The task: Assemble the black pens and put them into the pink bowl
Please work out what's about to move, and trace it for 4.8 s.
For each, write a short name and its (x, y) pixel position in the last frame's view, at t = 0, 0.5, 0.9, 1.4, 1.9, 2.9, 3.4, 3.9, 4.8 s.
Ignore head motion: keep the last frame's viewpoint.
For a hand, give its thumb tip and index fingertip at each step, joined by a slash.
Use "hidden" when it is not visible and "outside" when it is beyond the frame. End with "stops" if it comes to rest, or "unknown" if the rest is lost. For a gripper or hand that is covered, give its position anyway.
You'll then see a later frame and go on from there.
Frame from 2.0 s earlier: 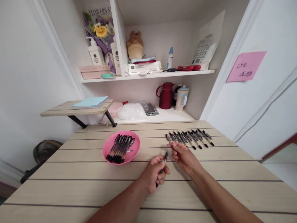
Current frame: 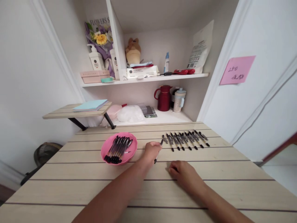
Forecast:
black gel pen: (159, 151) (163, 140) (165, 143) (166, 143) (167, 143) (164, 144) stops
black gel pen: hidden hidden hidden hidden hidden hidden (140, 156) (156, 173) (154, 172)
clear pen cap with black clip: hidden hidden hidden hidden hidden hidden (143, 143) (160, 157) (159, 146)
left hand: (163, 147)/(162, 146) (165, 140)/(163, 139) (165, 138)/(164, 139) (165, 139)/(164, 140) (165, 139)/(164, 140) (119, 157)/(121, 148) (142, 153)/(142, 147) (162, 168)/(162, 168) (156, 164)/(156, 158)
right hand: (173, 168)/(175, 176) (173, 171)/(173, 177) (175, 173)/(172, 175) (175, 173)/(173, 175) (174, 173)/(173, 175) (171, 173)/(171, 174) (168, 167)/(170, 174) (159, 157)/(161, 164) (162, 139)/(163, 139)

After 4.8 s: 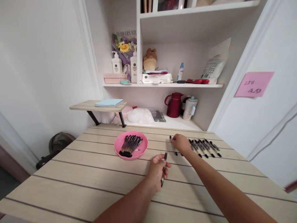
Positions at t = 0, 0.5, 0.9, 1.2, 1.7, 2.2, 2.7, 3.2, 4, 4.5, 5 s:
black gel pen: (164, 170) (165, 169) (165, 170) (165, 171) (165, 171) (165, 170) (166, 172) (164, 169) (164, 168) (163, 158) (166, 146)
small silver pen tip cone: hidden hidden hidden (168, 152) (168, 153) (168, 151) (171, 147) (174, 149) hidden hidden hidden
left hand: (167, 162)/(166, 157) (167, 162)/(167, 158) (168, 162)/(168, 161) (168, 161)/(167, 162) (168, 161)/(168, 162) (169, 161)/(168, 162) (171, 164)/(170, 164) (168, 161)/(168, 161) (167, 161)/(167, 160) (167, 150)/(165, 152) (167, 141)/(164, 139)
right hand: (172, 141)/(173, 142) (170, 141)/(171, 142) (168, 150)/(168, 157) (168, 150)/(167, 155) (169, 151)/(168, 157) (170, 151)/(166, 153) (176, 147)/(175, 146) (174, 149)/(174, 149) (173, 148)/(172, 149) (175, 171)/(174, 174) (176, 171)/(174, 174)

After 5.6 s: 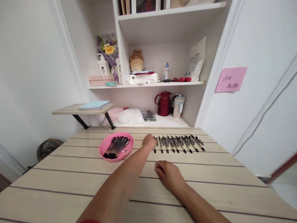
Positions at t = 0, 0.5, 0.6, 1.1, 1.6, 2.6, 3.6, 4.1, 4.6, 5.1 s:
black gel pen: hidden hidden hidden hidden hidden (148, 171) (148, 171) (151, 172) (157, 174) (170, 183)
clear pen cap with black clip: hidden hidden hidden hidden hidden (151, 157) (209, 153) (212, 152) (214, 154) (208, 153)
small silver pen tip cone: hidden hidden hidden hidden hidden hidden (155, 154) (159, 156) (165, 156) (173, 159)
left hand: (155, 140)/(153, 139) (156, 141)/(153, 139) (155, 141)/(152, 139) (126, 139)/(125, 140) (116, 146)/(115, 142) (154, 162)/(152, 163) (154, 162)/(156, 162) (157, 164)/(159, 163) (165, 167)/(164, 166) (178, 174)/(174, 172)
right hand: (159, 169)/(158, 172) (159, 169)/(158, 172) (159, 169)/(158, 172) (159, 169)/(158, 172) (158, 170)/(158, 174) (152, 152)/(157, 159) (208, 155)/(207, 155) (211, 155)/(214, 156) (219, 153)/(216, 155) (174, 157)/(175, 165)

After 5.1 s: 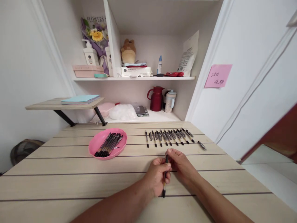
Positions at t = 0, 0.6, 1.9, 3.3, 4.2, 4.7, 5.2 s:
black gel pen: (165, 175) (164, 174) (165, 174) (165, 175) (168, 171) (181, 161) (209, 151)
small silver pen tip cone: (167, 152) (168, 152) hidden (211, 150) (213, 152) (213, 152) hidden
left hand: (173, 166)/(168, 164) (172, 165)/(168, 164) (170, 165)/(172, 165) (171, 165)/(173, 166) (168, 159)/(166, 159) (167, 158)/(168, 156) (170, 162)/(174, 162)

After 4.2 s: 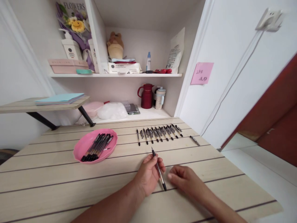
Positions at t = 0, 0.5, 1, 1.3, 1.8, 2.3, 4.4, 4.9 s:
black gel pen: (159, 170) (171, 158) (196, 145) (196, 145) (198, 146) (199, 149) stops
black gel pen: hidden hidden hidden hidden hidden hidden (88, 141) (117, 155)
clear pen cap with black clip: hidden hidden hidden hidden hidden hidden (93, 131) (120, 138)
left hand: (158, 157)/(157, 157) (158, 156)/(159, 153) (161, 159)/(165, 158) (161, 159)/(165, 159) (160, 159)/(162, 157) (123, 153)/(124, 149) (91, 141)/(89, 146) (118, 150)/(117, 152)
right hand: (171, 172)/(177, 180) (178, 168)/(179, 172) (200, 149)/(202, 153) (201, 151)/(203, 153) (200, 150)/(204, 153) (204, 154)/(207, 158) (149, 157)/(142, 157) (153, 155)/(147, 156)

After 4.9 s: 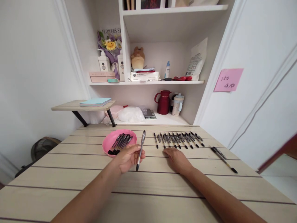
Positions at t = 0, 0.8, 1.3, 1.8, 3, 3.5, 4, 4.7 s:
black gel pen: (141, 151) (169, 176) (173, 180) (171, 184) (173, 186) (173, 186) (173, 186) (175, 187)
clear pen cap with black clip: (143, 137) (176, 160) (186, 158) (235, 161) (215, 156) (215, 154) stops
left hand: (142, 147)/(140, 148) (176, 170)/(173, 172) (180, 176)/(181, 171) (178, 177)/(179, 171) (180, 178)/(183, 174) (181, 178)/(183, 176) (181, 180)/(182, 176) (183, 180)/(184, 178)
right hand: (172, 159)/(165, 159) (172, 157)/(174, 166) (185, 153)/(180, 155) (231, 161)/(230, 157) (219, 155)/(221, 160) (212, 155)/(217, 161) (183, 167)/(182, 172) (185, 167)/(185, 173)

